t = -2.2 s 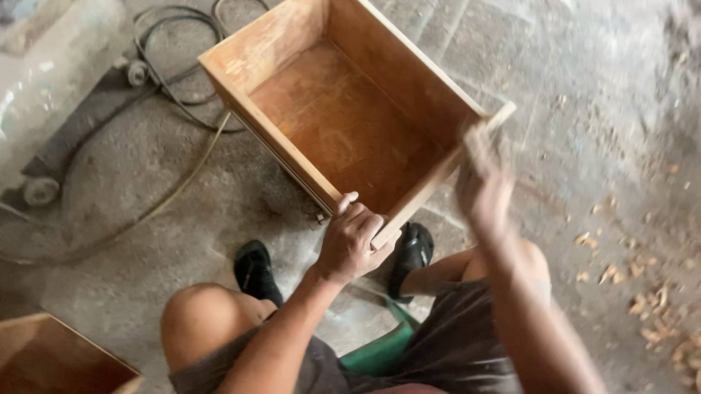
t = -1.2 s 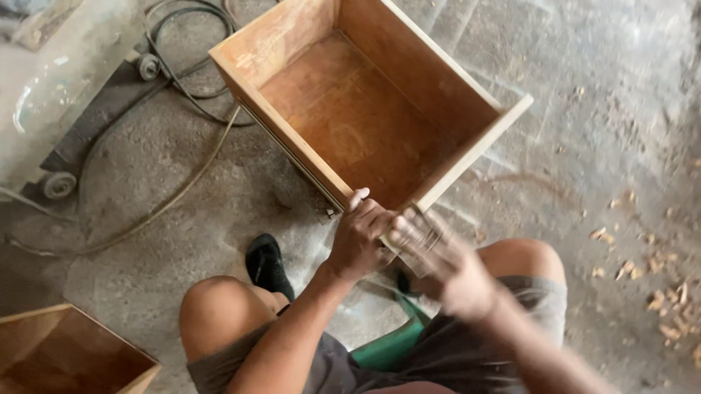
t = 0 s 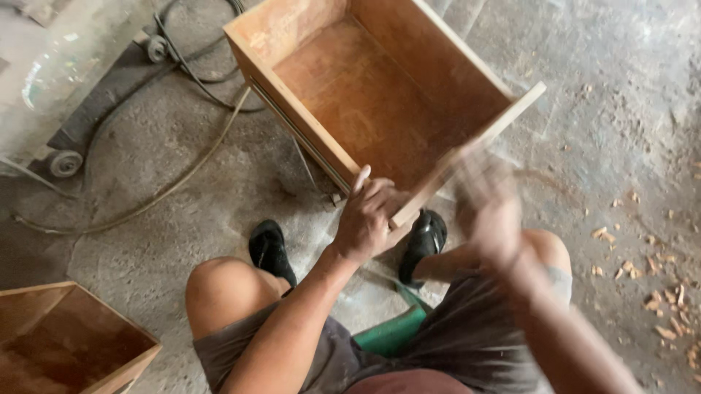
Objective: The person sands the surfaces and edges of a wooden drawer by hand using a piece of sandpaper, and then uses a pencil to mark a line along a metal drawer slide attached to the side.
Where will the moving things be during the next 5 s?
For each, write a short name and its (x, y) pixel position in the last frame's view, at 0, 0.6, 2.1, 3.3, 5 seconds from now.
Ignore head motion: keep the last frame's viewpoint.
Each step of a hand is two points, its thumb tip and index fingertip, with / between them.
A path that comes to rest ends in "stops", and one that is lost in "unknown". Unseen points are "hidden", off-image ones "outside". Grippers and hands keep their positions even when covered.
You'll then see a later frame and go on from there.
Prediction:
wooden drawer with metal slide: (370, 95) (364, 93) (384, 68) (385, 7) outside
folded piece of sandpaper: (473, 170) (508, 115) (504, 126) (588, 73) (387, 52)
left hand: (415, 217)/(407, 200) (413, 211)/(404, 195) (329, 210)/(309, 187) outside outside
right hand: (442, 200)/(447, 158) (473, 158)/(470, 130) (507, 135)/(494, 128) (597, 79)/(586, 59) (418, 74)/(395, 33)

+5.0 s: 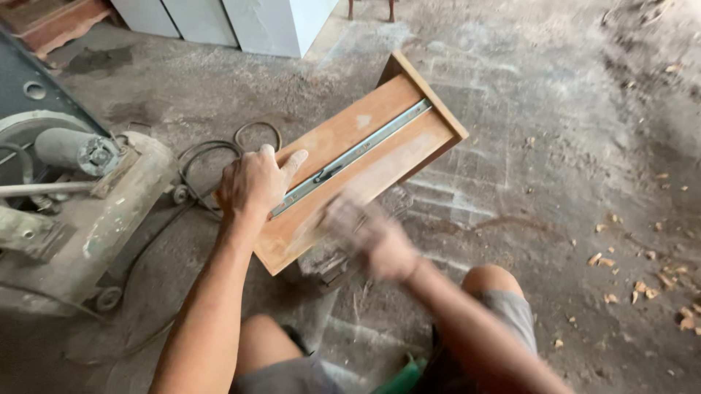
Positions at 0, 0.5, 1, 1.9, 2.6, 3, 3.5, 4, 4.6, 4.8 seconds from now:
wooden drawer with metal slide: (345, 164) (351, 178) (352, 168) (354, 173) (356, 168) (348, 171) (351, 170) (361, 173) (358, 174) (343, 180)
folded piece of sandpaper: (343, 216) (442, 156) (368, 200) (398, 200) (448, 152) (387, 211) (366, 222) (360, 211) (480, 171) (463, 169)
left hand: (305, 153)/(272, 164) (323, 174)/(283, 169) (330, 166)/(287, 164) (329, 169)/(289, 167) (327, 171)/(287, 166) (323, 169)/(284, 169) (325, 165)/(286, 162) (332, 168)/(294, 166) (330, 173)/(293, 167) (326, 168)/(292, 153)
right hand: (367, 227)/(347, 204) (412, 181)/(404, 168) (397, 183)/(390, 173) (414, 196)/(409, 199) (431, 171)/(428, 149) (440, 153)/(429, 142) (436, 177)/(418, 163) (377, 220)/(358, 205) (460, 175)/(454, 165) (458, 174)/(447, 161)

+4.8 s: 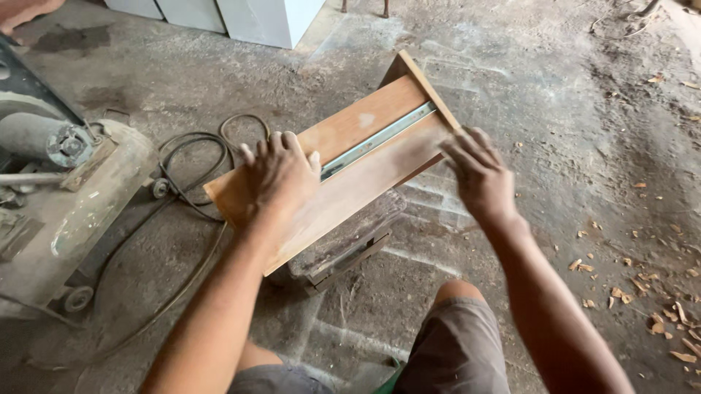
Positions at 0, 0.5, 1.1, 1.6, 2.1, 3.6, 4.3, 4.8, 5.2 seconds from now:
wooden drawer with metal slide: (340, 163) (329, 163) (332, 156) (333, 162) (337, 168) (330, 162) (319, 164) (323, 155) (328, 155)
folded piece of sandpaper: (462, 151) (406, 178) (408, 164) (383, 177) (420, 142) (364, 199) (451, 185) (443, 157) (439, 138)
left hand: (323, 149)/(288, 133) (336, 162)/(279, 135) (334, 157)/(285, 139) (336, 159)/(289, 142) (339, 164)/(291, 147) (333, 158)/(283, 139) (326, 180)/(278, 137) (363, 156)/(310, 111) (371, 155)/(317, 110)
right hand: (458, 156)/(446, 143) (414, 165)/(397, 159) (415, 169)/(401, 150) (392, 177)/(374, 159) (420, 140)/(413, 147) (391, 185)/(371, 174) (445, 180)/(446, 160) (436, 158)/(434, 137) (445, 149)/(435, 128)

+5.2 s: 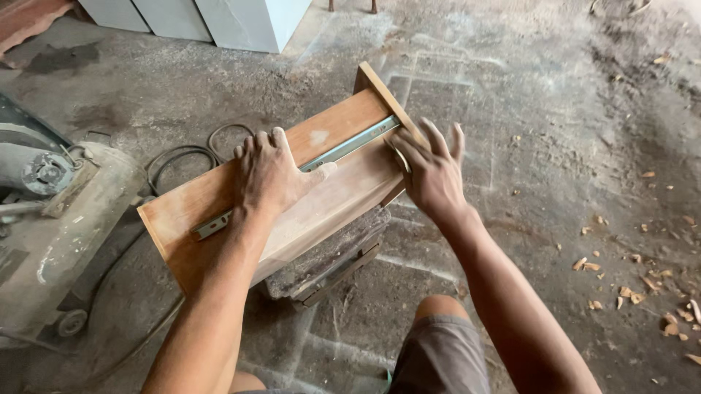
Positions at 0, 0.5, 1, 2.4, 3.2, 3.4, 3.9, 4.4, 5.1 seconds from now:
wooden drawer with metal slide: (290, 175) (288, 183) (289, 186) (290, 190) (292, 192) (292, 197) (301, 193) (342, 194) (327, 202)
folded piece of sandpaper: (400, 153) (391, 171) (377, 200) (367, 206) (366, 215) (404, 184) (297, 240) (277, 272) (300, 262)
left hand: (332, 174)/(277, 131) (334, 179)/(278, 137) (335, 181)/(278, 143) (337, 184)/(281, 141) (340, 186)/(286, 144) (337, 185)/(283, 147) (323, 157)/(295, 161) (280, 194)/(245, 195) (275, 190)/(238, 203)
right hand: (406, 164)/(395, 144) (387, 179)/(375, 158) (380, 202)/(365, 188) (374, 216)/(357, 206) (383, 210)/(365, 197) (400, 189)/(384, 179) (326, 245)/(301, 218) (312, 267)/(291, 243) (287, 274)/(254, 268)

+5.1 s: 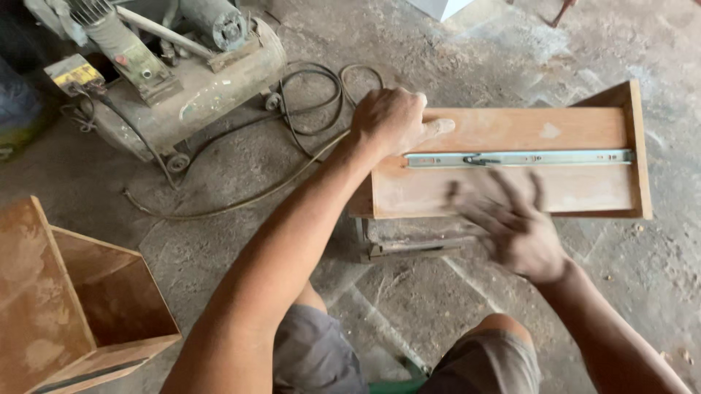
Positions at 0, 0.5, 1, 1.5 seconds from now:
folded piece of sandpaper: (469, 210) (412, 208) (377, 224) (377, 225)
right hand: (443, 215)/(421, 196) (423, 235)/(402, 208) (391, 236)/(376, 204) (371, 229)/(377, 195)

